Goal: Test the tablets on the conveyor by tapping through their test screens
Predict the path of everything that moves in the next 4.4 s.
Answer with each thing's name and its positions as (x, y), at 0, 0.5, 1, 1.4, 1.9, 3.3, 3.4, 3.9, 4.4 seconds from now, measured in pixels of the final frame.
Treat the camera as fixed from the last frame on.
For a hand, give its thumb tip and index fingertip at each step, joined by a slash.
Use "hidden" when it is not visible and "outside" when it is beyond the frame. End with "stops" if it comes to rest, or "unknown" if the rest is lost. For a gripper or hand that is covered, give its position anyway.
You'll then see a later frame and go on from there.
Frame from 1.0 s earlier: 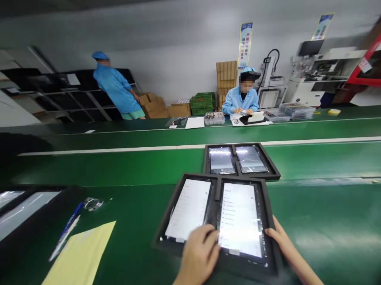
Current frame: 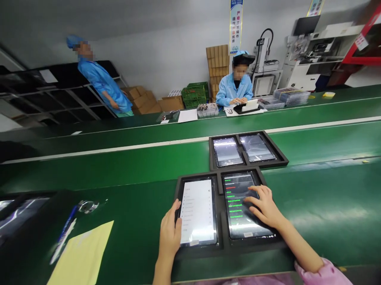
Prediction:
left hand: (178, 216)/(177, 199) (192, 221)/(191, 203) (177, 217)/(166, 199) (179, 213)/(169, 199) (176, 211)/(171, 199) (211, 191)/(216, 178) (211, 191)/(216, 179) (210, 190)/(214, 180) (202, 181)/(203, 186)
right hand: (249, 205)/(244, 201) (247, 209)/(243, 204) (246, 225)/(240, 217) (246, 233)/(238, 221) (247, 231)/(238, 217) (241, 181)/(238, 172) (240, 183)/(238, 173) (241, 184)/(240, 176) (252, 172)/(246, 175)

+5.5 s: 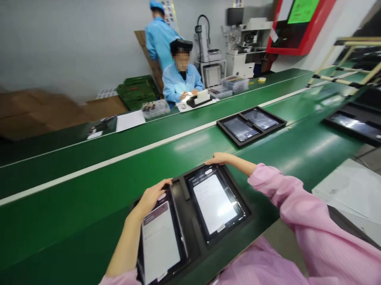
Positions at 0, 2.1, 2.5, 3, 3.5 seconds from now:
right hand: (205, 164)/(214, 165) (227, 176)/(221, 175) (229, 176)/(223, 177) (229, 177)/(222, 174) (218, 185)/(216, 192)

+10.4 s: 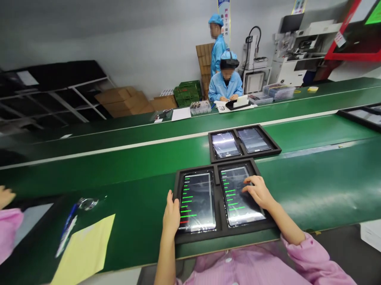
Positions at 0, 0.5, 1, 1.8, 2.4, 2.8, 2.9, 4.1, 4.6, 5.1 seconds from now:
left hand: (174, 199)/(168, 190) (176, 205)/(167, 192) (179, 204)/(171, 191) (187, 204)/(191, 197) (185, 198)/(190, 195) (207, 179)/(204, 183) (208, 180)/(205, 184) (198, 175)/(201, 173) (200, 170)/(198, 177) (204, 173)/(196, 174)
right hand: (247, 187)/(240, 192) (238, 199)/(232, 200) (238, 197)/(232, 199) (239, 194)/(234, 192) (236, 200)/(233, 193) (241, 170)/(238, 167) (239, 172)/(236, 167) (245, 167)/(240, 169) (242, 162)/(243, 167) unknown

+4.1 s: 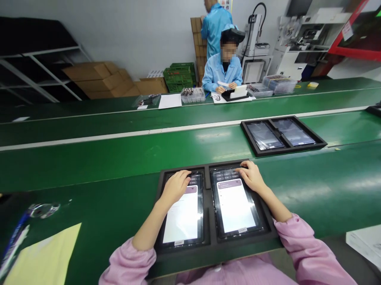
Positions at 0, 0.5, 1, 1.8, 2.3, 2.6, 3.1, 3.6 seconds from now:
left hand: (187, 177)/(191, 173) (190, 170)/(187, 177) (194, 175)/(185, 176) (188, 186)/(190, 174) (194, 173)/(191, 175) (201, 180)/(199, 171) (194, 203)/(199, 172) (198, 195)/(199, 171)
right hand: (240, 169)/(235, 170) (238, 162)/(238, 167) unknown

